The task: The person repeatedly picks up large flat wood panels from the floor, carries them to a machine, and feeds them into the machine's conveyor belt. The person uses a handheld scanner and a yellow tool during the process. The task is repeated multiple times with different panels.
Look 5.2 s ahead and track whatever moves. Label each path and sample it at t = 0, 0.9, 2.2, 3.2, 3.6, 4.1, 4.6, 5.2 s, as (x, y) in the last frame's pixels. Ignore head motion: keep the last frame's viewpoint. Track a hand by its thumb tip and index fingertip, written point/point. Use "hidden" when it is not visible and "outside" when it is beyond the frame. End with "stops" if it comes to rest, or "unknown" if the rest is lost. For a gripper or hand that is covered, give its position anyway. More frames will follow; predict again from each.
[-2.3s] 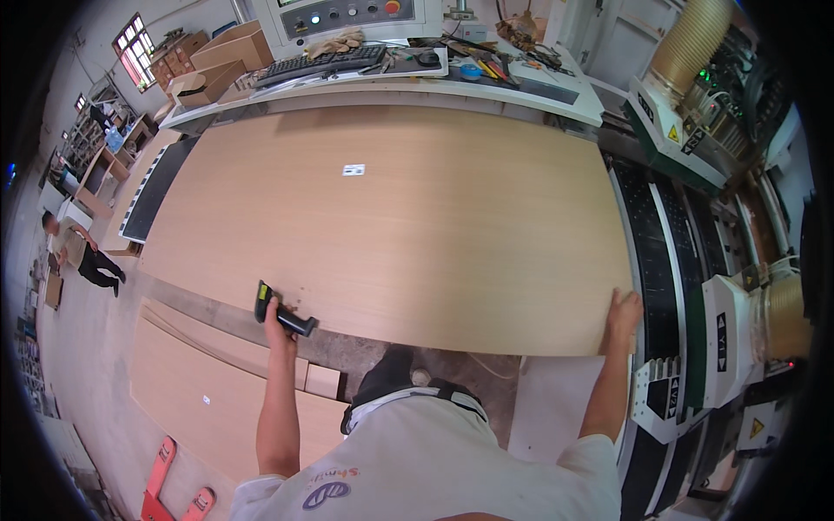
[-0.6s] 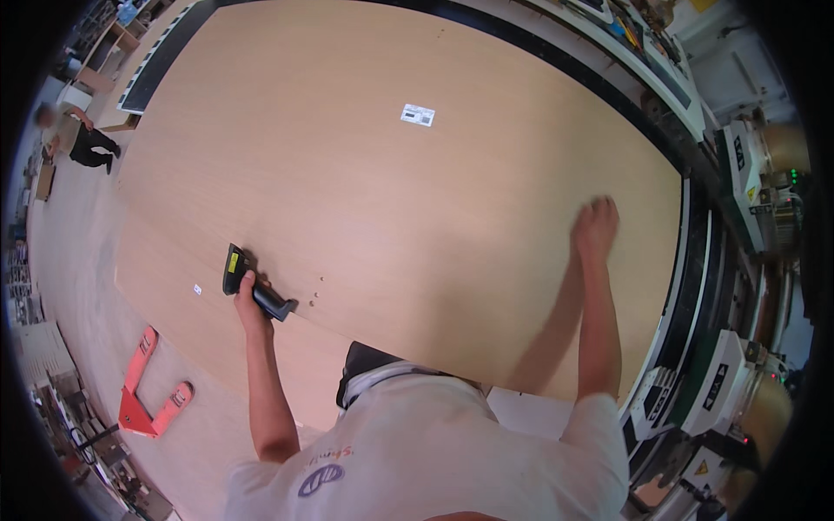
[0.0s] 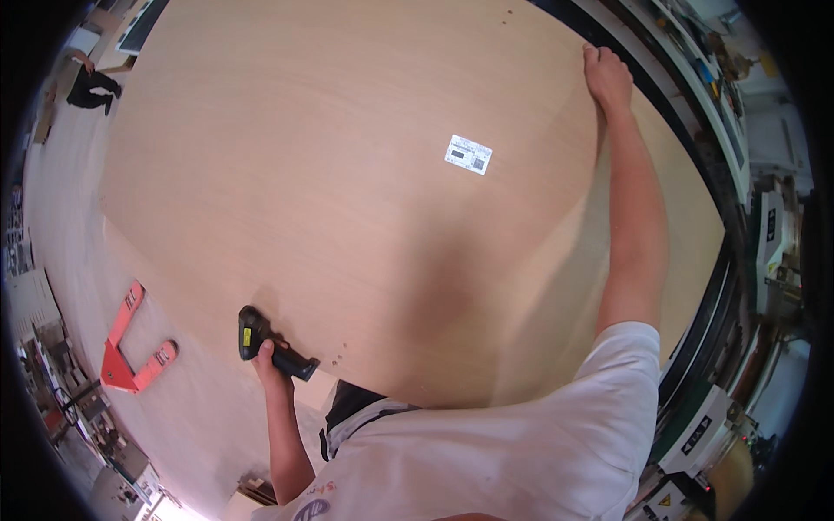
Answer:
black handheld barcode scanner: (267, 346) (316, 405) (324, 511) outside (304, 515) (270, 470) (259, 411) (261, 298)
large wood panel with label: (391, 202) (242, 333) (265, 467) (247, 501) (233, 497) stops
large wood panel with label: (206, 286) (206, 286) (206, 286) (206, 286) (206, 286) (206, 286) (206, 286) (245, 215)
left hand: (267, 338)/(271, 331) (308, 404)/(318, 401) (317, 510)/(321, 504) outside (305, 517)/(311, 517) (275, 475)/(276, 473) (264, 415)/(261, 417) (267, 294)/(269, 303)
right hand: (588, 47)/(599, 52) outside (172, 416)/(172, 401) (186, 462)/(182, 449) (255, 461)/(248, 453) (385, 427)/(396, 421) (385, 383)/(391, 385) (342, 315)/(351, 311)

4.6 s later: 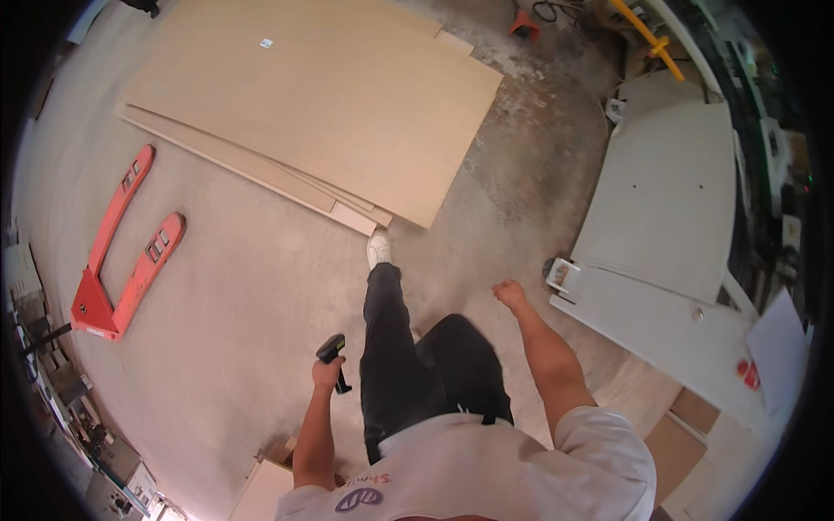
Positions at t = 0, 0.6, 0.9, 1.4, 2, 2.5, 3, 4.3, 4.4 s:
black handheld barcode scanner: (332, 356) (334, 206) (316, 185) (434, 227) (424, 210) (386, 100) outside outside outside
large wood panel with label: (313, 91) (343, 97) (354, 82) (463, 47) (676, 65) outside outside outside outside
left hand: (342, 359)/(333, 365) (342, 200)/(342, 213) (323, 177)/(328, 185) (431, 214)/(433, 219) (425, 191)/(430, 202) (387, 79)/(391, 94) outside outside outside
right hand: (488, 285)/(492, 288) (425, 224)/(430, 223) (454, 215)/(453, 214) (617, 178)/(614, 180) (791, 223)/(786, 223) (772, 207)/(766, 207) (706, 189)/(699, 199) (693, 64)/(693, 61) (697, 69)/(696, 67)

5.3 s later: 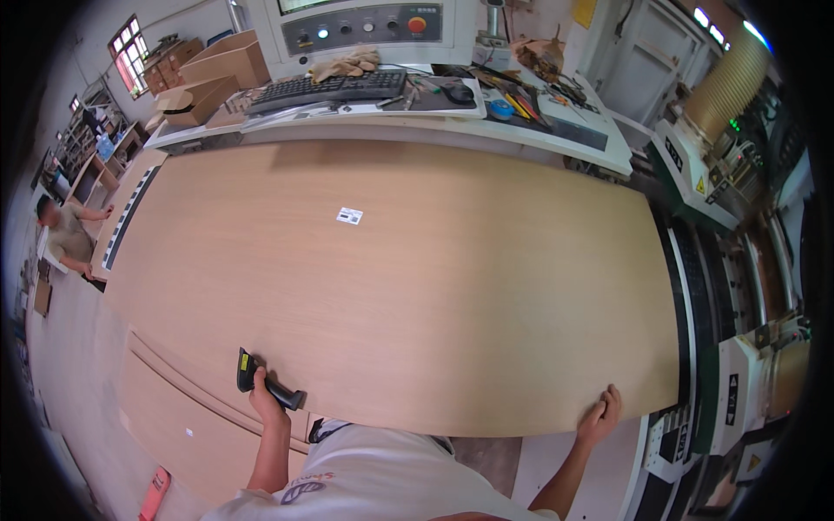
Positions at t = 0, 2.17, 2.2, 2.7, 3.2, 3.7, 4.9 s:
black handheld barcode scanner: (263, 379) outside outside outside outside (169, 480) (176, 440)
large wood panel with label: (391, 280) (228, 413) stops
left hand: (261, 366)/(269, 372) outside outside outside outside (171, 488)/(171, 486) (179, 445)/(178, 447)
right hand: (604, 403)/(605, 394) outside outside unknown

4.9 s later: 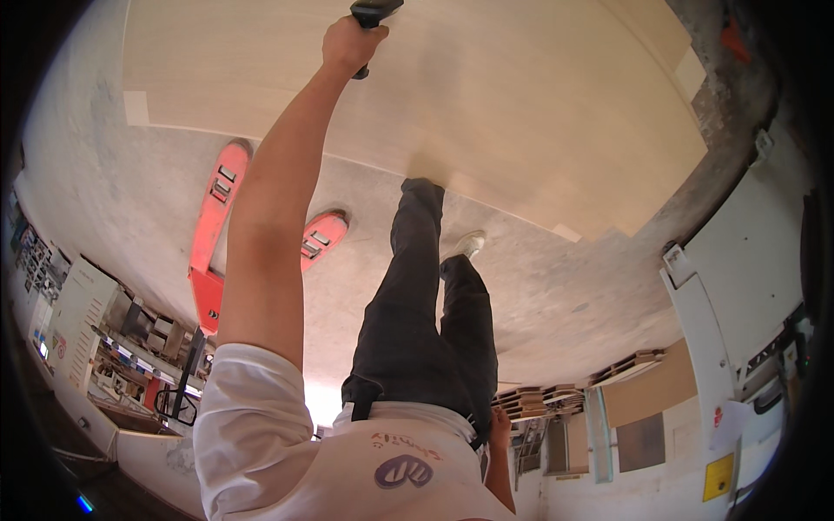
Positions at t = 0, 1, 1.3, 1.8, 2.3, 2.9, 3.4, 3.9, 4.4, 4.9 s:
black handheld barcode scanner: (369, 22) (398, 234) (423, 220) (571, 286) (633, 272) (662, 278) (722, 218) (742, 186) (759, 202) hidden
left hand: (385, 31)/(364, 42) (407, 245)/(389, 237) (436, 236)/(415, 225) (564, 299)/(558, 281) (627, 286)/(626, 265) (659, 290)/(653, 278) (721, 230)/(717, 212) (744, 197)/(735, 184) (757, 217)/(751, 213) unknown
right hand: (492, 411)/(488, 411) (491, 384)/(486, 385) (499, 365)/(493, 365) (514, 342)/(510, 340) (573, 334)/(568, 331) (685, 300)/(683, 299) (687, 277)/(683, 276) (744, 212)/(740, 210) unknown

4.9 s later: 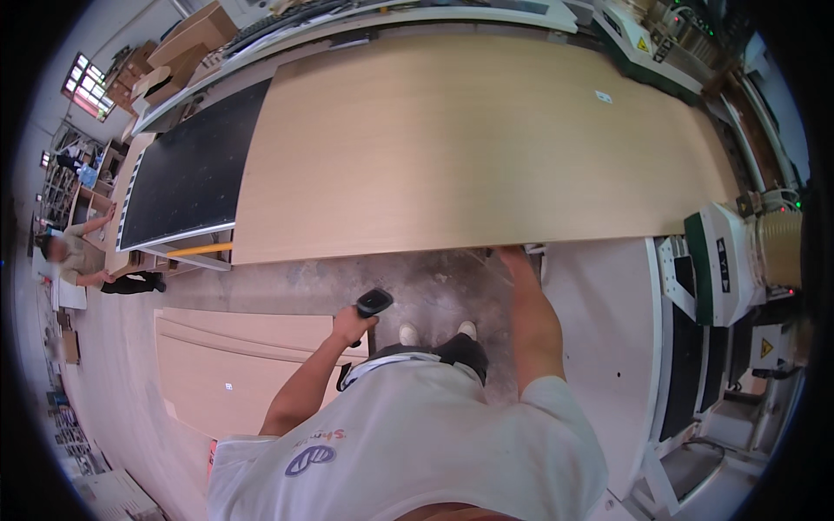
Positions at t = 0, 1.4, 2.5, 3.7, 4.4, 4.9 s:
black handheld barcode scanner: (369, 309) (315, 236) (375, 265) (374, 224) (381, 214) (354, 233)
large wood panel with label: (463, 150) (463, 150) (463, 150) (488, 143) (480, 156) (476, 151)
yellow air blow gun: hidden (467, 311) (601, 344) (468, 339) (468, 342) (508, 309)
left hand: (377, 321)/(364, 319) (320, 231)/(322, 234) (380, 250)/(383, 259) (380, 216)/(386, 226) (380, 201)/(395, 213) (351, 221)/(361, 227)
right hand: (499, 237)/(514, 230) (461, 339)/(466, 329) (594, 353)/(581, 347) (479, 351)/(467, 358) (471, 364)/(469, 360) (511, 326)/(508, 332)

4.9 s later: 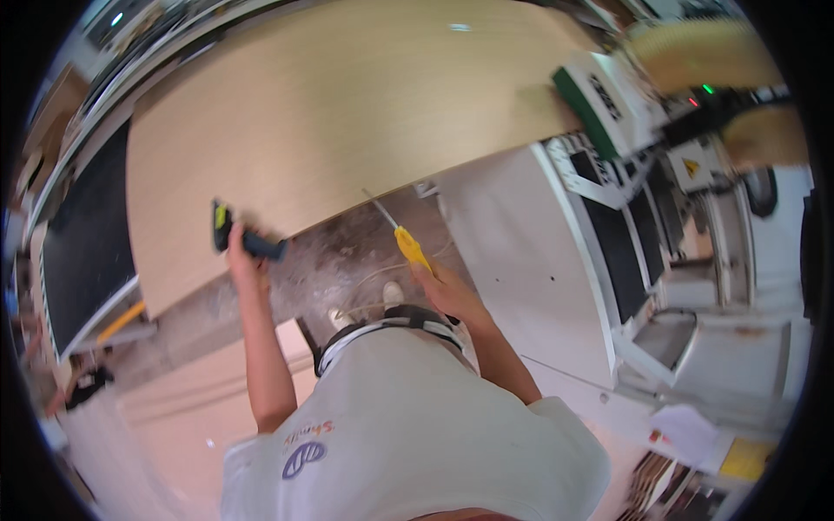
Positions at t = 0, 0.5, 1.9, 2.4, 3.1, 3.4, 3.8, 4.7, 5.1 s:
black handheld barcode scanner: (241, 234) (214, 250) (217, 272) (219, 271) (231, 266) (294, 231) (300, 231) (292, 247) (347, 288)
large wood panel with label: (339, 117) (358, 101) (300, 101) (303, 100) (315, 95) (358, 84) (487, 60) stops
yellow air blow gun: (412, 250) (517, 235) (509, 217) (505, 209) (476, 209) (453, 215) (438, 240) (396, 253) (439, 228)
left hand: (235, 223)/(246, 226) (212, 238)/(220, 241) (213, 263)/(226, 267) (216, 263)/(225, 265) (233, 260)/(242, 261) (301, 229)/(303, 226) (306, 225)/(311, 224) (301, 244)/(302, 244) (349, 302)/(337, 296)
right hand: (420, 265)/(420, 272) (507, 242)/(495, 249) (516, 224)/(494, 223) (509, 214)/(487, 216) (481, 217)/(462, 224) (461, 223)/(444, 235) (446, 248)/(434, 266) (404, 271)/(401, 278) (441, 239)/(430, 251)

